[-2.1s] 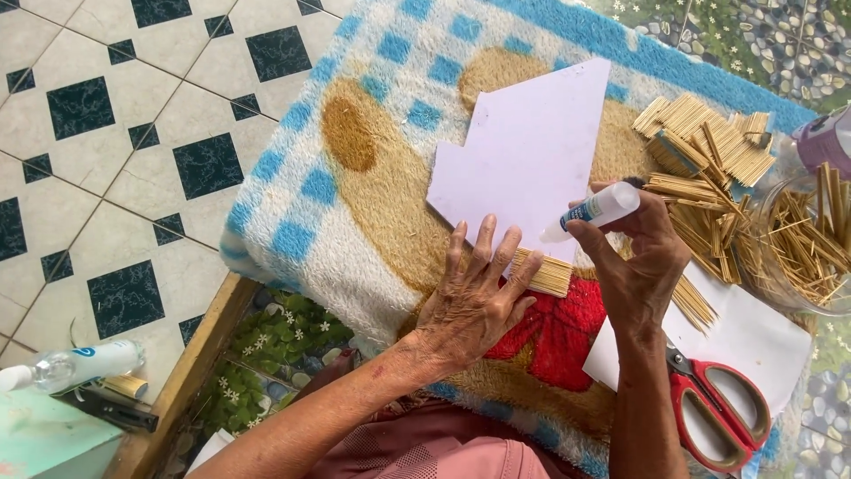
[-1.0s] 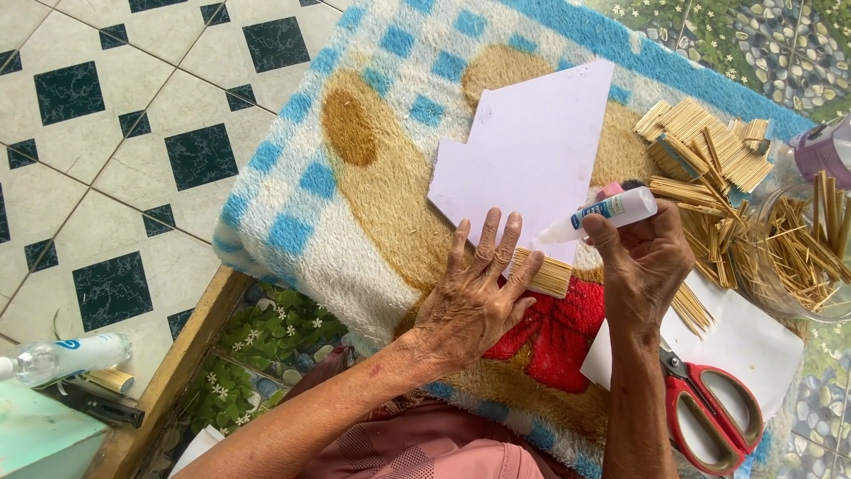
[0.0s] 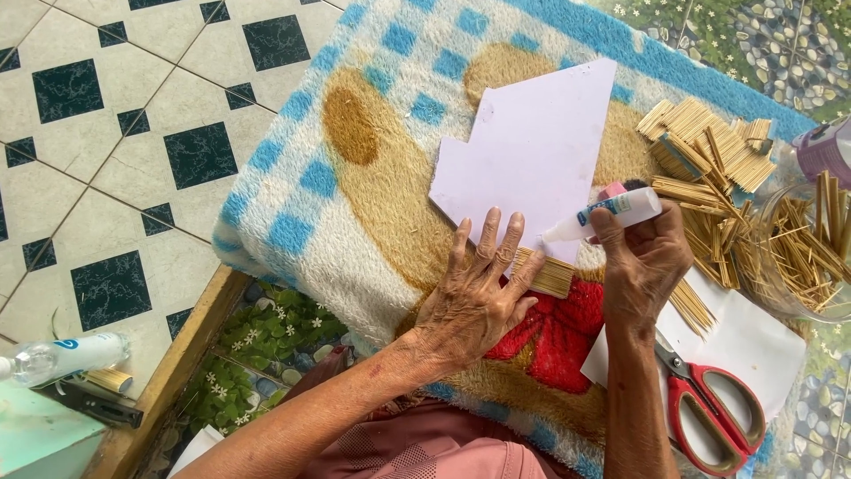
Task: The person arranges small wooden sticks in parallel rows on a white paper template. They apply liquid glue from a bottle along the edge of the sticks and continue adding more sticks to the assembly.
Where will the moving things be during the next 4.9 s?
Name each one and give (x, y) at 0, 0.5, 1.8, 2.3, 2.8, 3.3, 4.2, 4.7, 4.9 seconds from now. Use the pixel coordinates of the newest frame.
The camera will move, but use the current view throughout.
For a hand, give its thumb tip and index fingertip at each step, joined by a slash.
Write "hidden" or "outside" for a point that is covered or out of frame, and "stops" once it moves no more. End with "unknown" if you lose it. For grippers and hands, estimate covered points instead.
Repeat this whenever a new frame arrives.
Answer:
small white glue bottle with blue label: (609, 214) (611, 219) (601, 192) (614, 207) (606, 208) (616, 209) (616, 204) (622, 206) (603, 202)
right hand: (597, 210)/(623, 197) (597, 214)/(624, 205) (584, 198)/(617, 177) (596, 210)/(629, 192) (590, 210)/(624, 191) (598, 210)/(637, 195) (602, 199)/(631, 189) (609, 199)/(640, 187) (590, 202)/(619, 187)

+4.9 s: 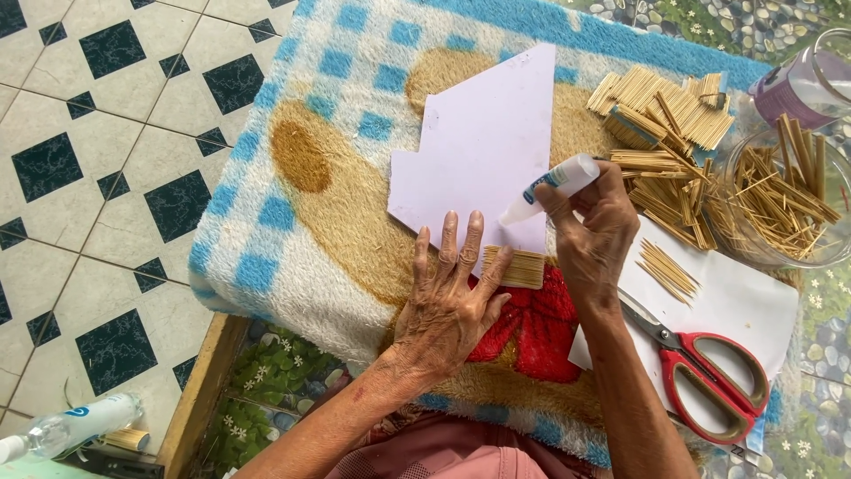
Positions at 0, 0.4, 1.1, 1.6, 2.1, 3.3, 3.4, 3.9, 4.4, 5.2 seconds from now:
small white glue bottle with blue label: (552, 188) (524, 191) (525, 181) (546, 182) (550, 180) (546, 181) (546, 181) (546, 180) (548, 180) (570, 198)
right hand: (538, 190)/(566, 169) (509, 196)/(525, 166) (520, 187)/(529, 157) (530, 188)/(552, 163) (530, 185)/(562, 164) (529, 181)/(555, 162) (529, 180)/(555, 161) (529, 177)/(554, 159) (534, 179)/(560, 160) (553, 200)/(581, 180)

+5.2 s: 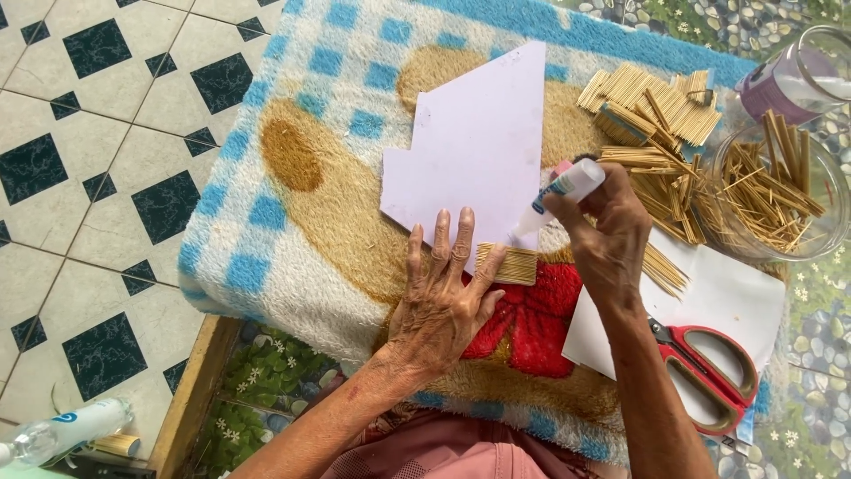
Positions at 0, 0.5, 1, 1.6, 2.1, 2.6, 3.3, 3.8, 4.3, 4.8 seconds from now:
small white glue bottle with blue label: (561, 193) (573, 206) (551, 196) (568, 183) (570, 183) (563, 186) (569, 183) (570, 183) (549, 191) (568, 183)
right hand: (544, 195)/(572, 175) (560, 210)/(587, 185) (542, 199)/(559, 172) (566, 188)/(573, 159) (564, 192)/(579, 163) (550, 191)/(572, 167) (553, 182)/(585, 164) (556, 183)/(587, 164) (531, 195)/(563, 175) (550, 181)/(587, 164)

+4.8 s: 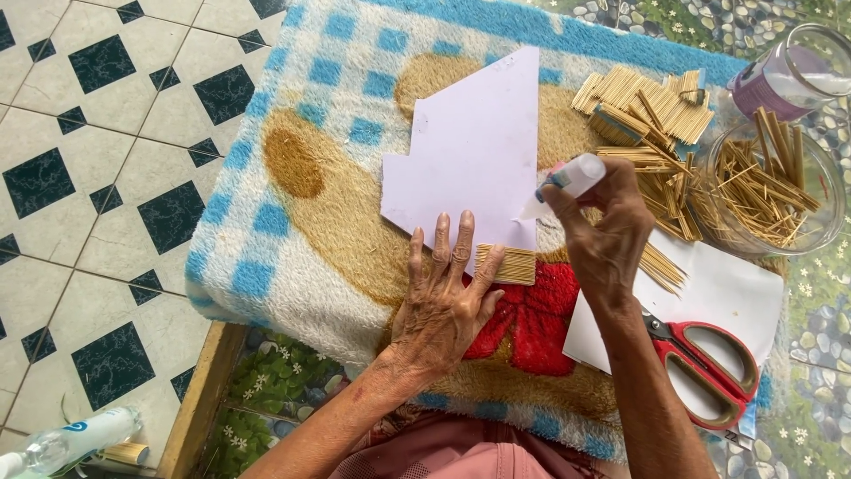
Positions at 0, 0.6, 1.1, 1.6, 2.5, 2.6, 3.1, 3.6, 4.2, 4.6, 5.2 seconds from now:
small white glue bottle with blue label: (564, 185) (556, 195) (569, 179) (516, 187) (555, 179) (550, 187) (565, 177) (565, 167) (572, 176) (561, 182) (536, 177)
right hand: (546, 184)/(582, 167) (549, 189)/(573, 174) (563, 174)/(581, 156) (503, 191)/(514, 161) (551, 180)/(558, 155) (548, 190)/(554, 164) (557, 185)/(561, 152) (559, 179)/(576, 136) (562, 170)/(599, 151) (551, 180)/(589, 154) (523, 176)/(560, 150)

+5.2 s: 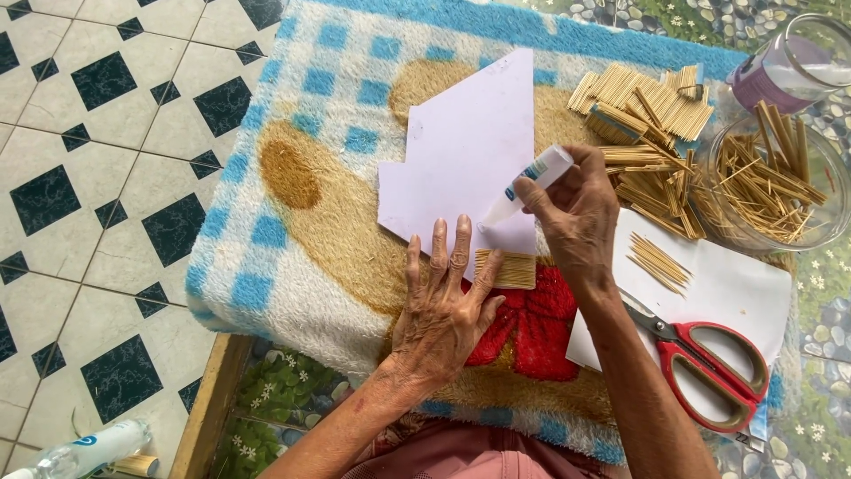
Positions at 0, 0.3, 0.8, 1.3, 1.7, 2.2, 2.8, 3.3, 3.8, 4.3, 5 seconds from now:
small white glue bottle with blue label: (531, 182) (532, 184) (534, 174) (515, 183) (515, 217) (506, 186) (526, 167) (545, 163) (554, 166) (597, 172) (609, 206)
left hand: (504, 295)/(501, 247) (504, 294)/(501, 247) (504, 296)/(500, 248) (504, 295)/(501, 244) (507, 294)/(503, 246) (505, 296)/(500, 247) (503, 298)/(502, 248) (505, 298)/(503, 249) (507, 298)/(507, 249) (506, 297)/(504, 251) (504, 300)/(514, 264)
right hand: (518, 183)/(554, 154) (523, 180)/(556, 154) (525, 173)/(551, 138) (507, 190)/(520, 146) (506, 234)/(511, 197) (507, 200)/(510, 154) (521, 176)/(543, 136) (541, 165)/(561, 126) (547, 167)/(567, 134) (587, 167)/(626, 148) (590, 199)/(641, 193)

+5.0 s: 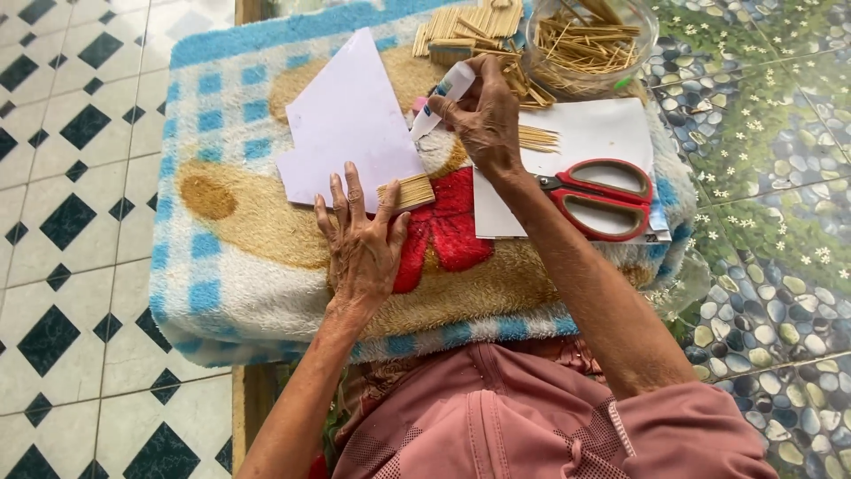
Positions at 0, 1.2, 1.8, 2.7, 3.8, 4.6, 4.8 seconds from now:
small white glue bottle with blue label: (444, 98) (405, 119) (401, 96) (396, 97) (403, 111) stops
right hand: (428, 101)/(460, 76) (407, 141)/(400, 102) (399, 118)/(394, 77) (399, 116)/(390, 71) (389, 104)/(425, 82) (394, 101)/(426, 78) (394, 102)/(424, 75)

